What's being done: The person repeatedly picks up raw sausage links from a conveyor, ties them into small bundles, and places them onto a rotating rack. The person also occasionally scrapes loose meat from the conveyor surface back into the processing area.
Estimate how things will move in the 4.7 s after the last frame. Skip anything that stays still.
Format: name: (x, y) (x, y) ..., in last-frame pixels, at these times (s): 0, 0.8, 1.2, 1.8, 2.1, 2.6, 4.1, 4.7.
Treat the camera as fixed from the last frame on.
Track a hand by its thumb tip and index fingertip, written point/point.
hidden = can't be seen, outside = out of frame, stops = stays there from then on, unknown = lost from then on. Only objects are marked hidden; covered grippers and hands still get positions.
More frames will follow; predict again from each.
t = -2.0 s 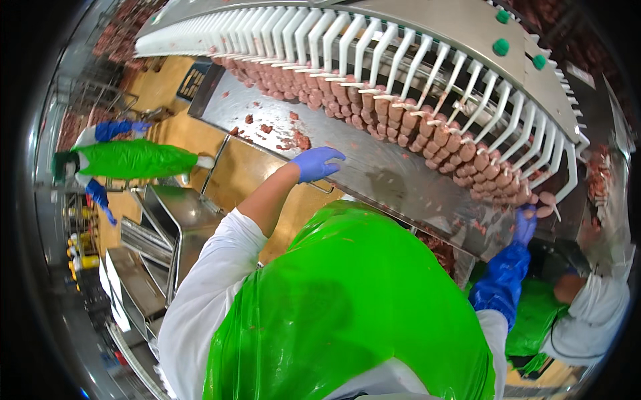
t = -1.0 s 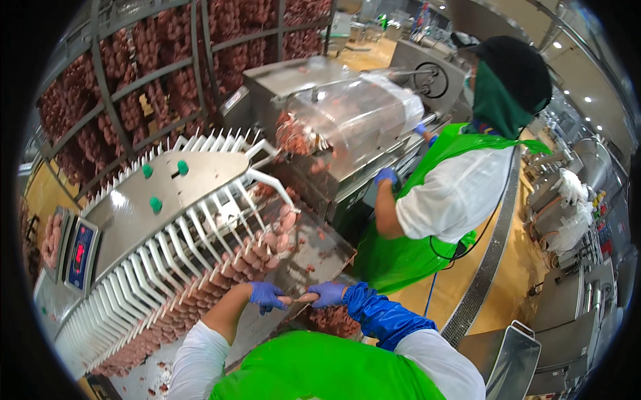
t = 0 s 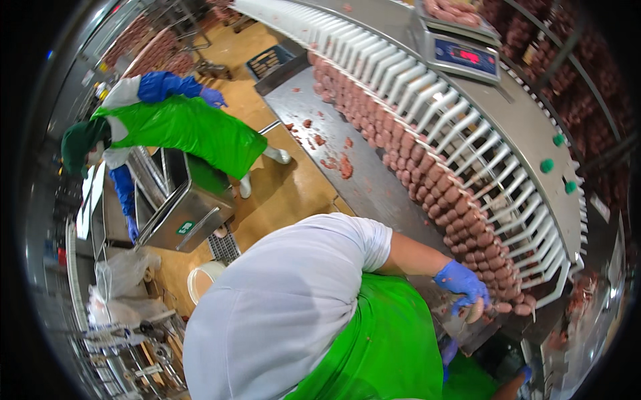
string of raw sausage links: (486, 308) (478, 273) (484, 284) (484, 294) (474, 283) (473, 260) (446, 254) (463, 322)
left hand: (472, 311)/(468, 315) (446, 287)/(435, 276) (463, 288)/(451, 279) (449, 315)/(452, 309) (443, 287)/(444, 285) (429, 265)/(443, 257) (467, 243)/(463, 254) (455, 319)/(459, 316)
right hand: (446, 337)/(443, 336) (495, 294)/(498, 289) (473, 297)/(476, 289) (472, 301)/(462, 292) (470, 301)/(465, 286) (488, 298)/(492, 297) (419, 287)/(424, 282) (462, 328)/(464, 319)

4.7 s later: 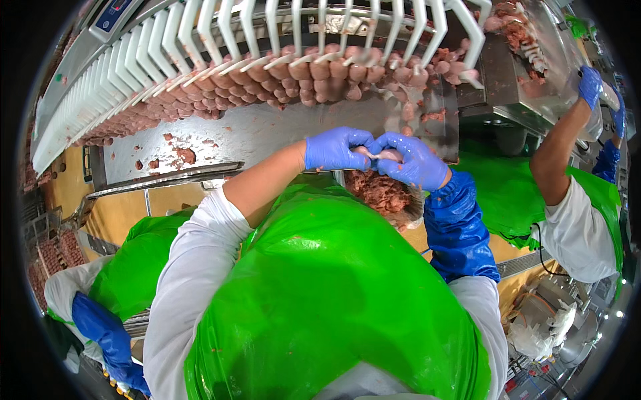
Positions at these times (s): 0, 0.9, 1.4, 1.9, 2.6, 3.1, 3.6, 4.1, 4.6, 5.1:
string of raw sausage links: (379, 153) (372, 130) (367, 139) (348, 126) (366, 136) (360, 141) (365, 134) (345, 136) (349, 130) (321, 111)
left hand: (367, 161)/(372, 152) (354, 154)/(351, 159) (346, 159)/(343, 165) (351, 133)/(346, 143) (346, 143)/(346, 133) (359, 159)/(366, 153) (375, 146)/(366, 152) (351, 160)/(340, 169) (355, 148)/(350, 134) (331, 112)/(345, 117)
right hand: (382, 161)/(376, 151) (395, 119)/(388, 112) (389, 132)/(386, 128) (360, 138)/(359, 111) (375, 148)/(362, 153) (370, 153)/(365, 143) (376, 146)/(376, 136) (419, 144)/(421, 134) (384, 123)/(378, 129) (379, 111)/(375, 96)

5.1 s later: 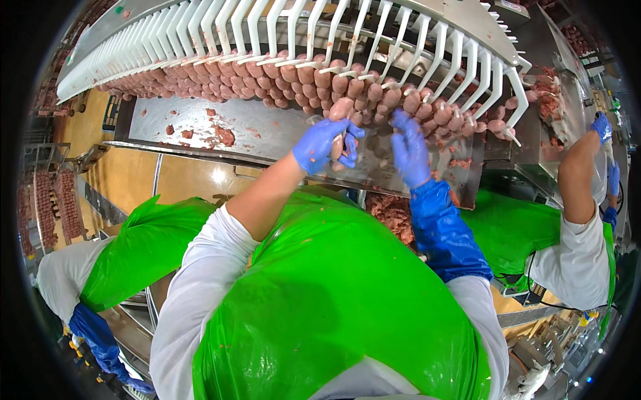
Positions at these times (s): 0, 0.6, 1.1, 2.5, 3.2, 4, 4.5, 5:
string of raw sausage links: (340, 125) (378, 113) (373, 120) (374, 93) (406, 110) stops
clump of loose raw meat: (224, 136) (224, 136) (224, 136) (224, 136) (224, 136) (224, 136) (391, 204) (391, 178)
left hand: (347, 125)/(360, 133) (373, 140)/(363, 127) (365, 151)/(361, 148) (359, 102)/(362, 100) (190, 125)/(190, 126) (345, 123)/(349, 116) (384, 155)/(391, 152) (413, 243)/(410, 243)
right hand: (394, 135)/(394, 120) (384, 128)/(376, 127) (372, 115)/(356, 110) (379, 111)/(400, 95) (395, 226)/(407, 219) (366, 302)/(371, 300) (293, 319)/(291, 316) (307, 343)/(312, 339)

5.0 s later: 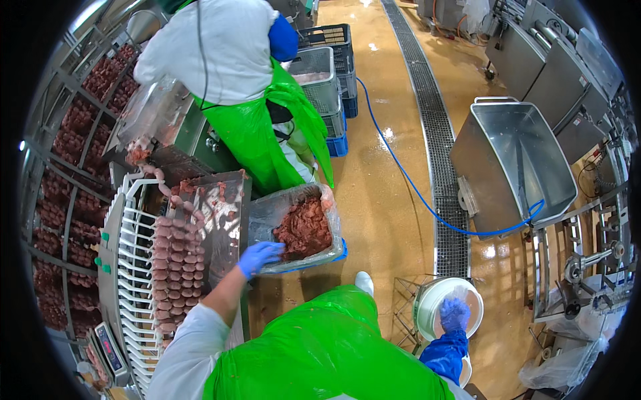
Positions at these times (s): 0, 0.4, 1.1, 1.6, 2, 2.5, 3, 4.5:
left hand: (274, 249)/(281, 248) (328, 251)/(353, 258) (226, 340)/(227, 340) (239, 370)/(239, 370) (246, 359)/(243, 360) (239, 351)/(237, 353) (246, 371)/(242, 373) (259, 374)/(255, 375)
right hand: (460, 305)/(453, 301) (310, 282)/(316, 262) (337, 247)/(339, 247) (275, 256)/(270, 250) (278, 275)/(284, 266) (245, 253)/(244, 246) (182, 212)/(175, 197) (181, 174)/(177, 162)

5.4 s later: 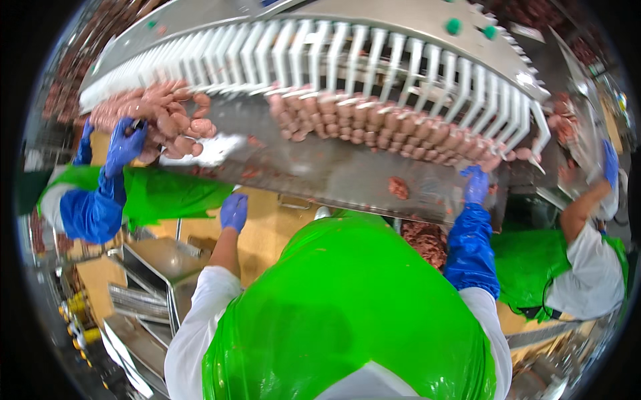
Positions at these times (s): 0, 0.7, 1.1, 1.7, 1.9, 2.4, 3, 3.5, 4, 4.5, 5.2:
string of raw sausage links: (381, 128) (381, 128) (381, 128) (381, 128) (381, 128) (381, 128) (381, 128) (381, 128) (452, 161) (421, 142) (467, 166)
left hand: (244, 200)/(243, 199) (239, 166)/(237, 157) (260, 141)/(255, 140) (270, 162)/(273, 153) (258, 165)/(260, 157) (253, 208)/(253, 204) (263, 195)/(262, 191) (265, 208)/(264, 205) (277, 217)/(276, 214) (275, 222)/(274, 219) (278, 216)/(276, 213)
right hand: (476, 166)/(471, 166) (449, 201)/(461, 194) (434, 231)/(446, 225) (450, 217)/(460, 209) (471, 199)/(481, 191) (474, 165)/(478, 159) (472, 167)/(472, 163) (523, 161)/(534, 153) (470, 175)/(468, 173) (520, 173)/(534, 170) (474, 174)/(468, 174)

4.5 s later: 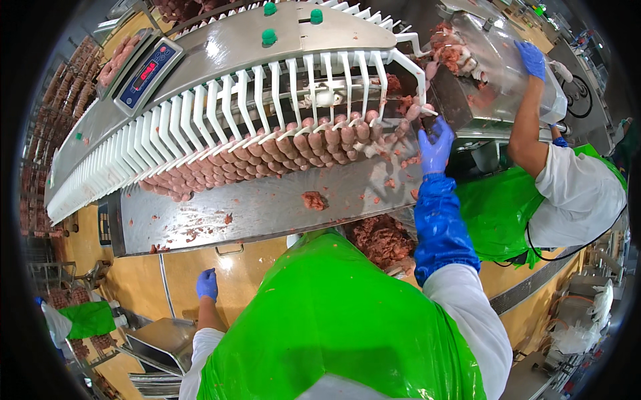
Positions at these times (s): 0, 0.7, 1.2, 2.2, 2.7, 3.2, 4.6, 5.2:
string of raw sausage links: (290, 155) (360, 153) (296, 151) (379, 169) (352, 143) (362, 168) (358, 150) (383, 136)
left hand: (212, 273)/(212, 271) (210, 268)/(210, 266) (197, 269)/(198, 267) (185, 256)/(187, 255) (210, 272)/(211, 270) (212, 288)/(213, 286) (223, 279)/(223, 277) (222, 268)/(222, 264)
right hand: (418, 132)/(436, 120) (366, 159)/(362, 162) (385, 156)/(382, 153) (378, 174)/(377, 171) (355, 143)/(360, 132) (363, 182)/(356, 178) (373, 156)/(376, 145) (436, 113)/(446, 100)

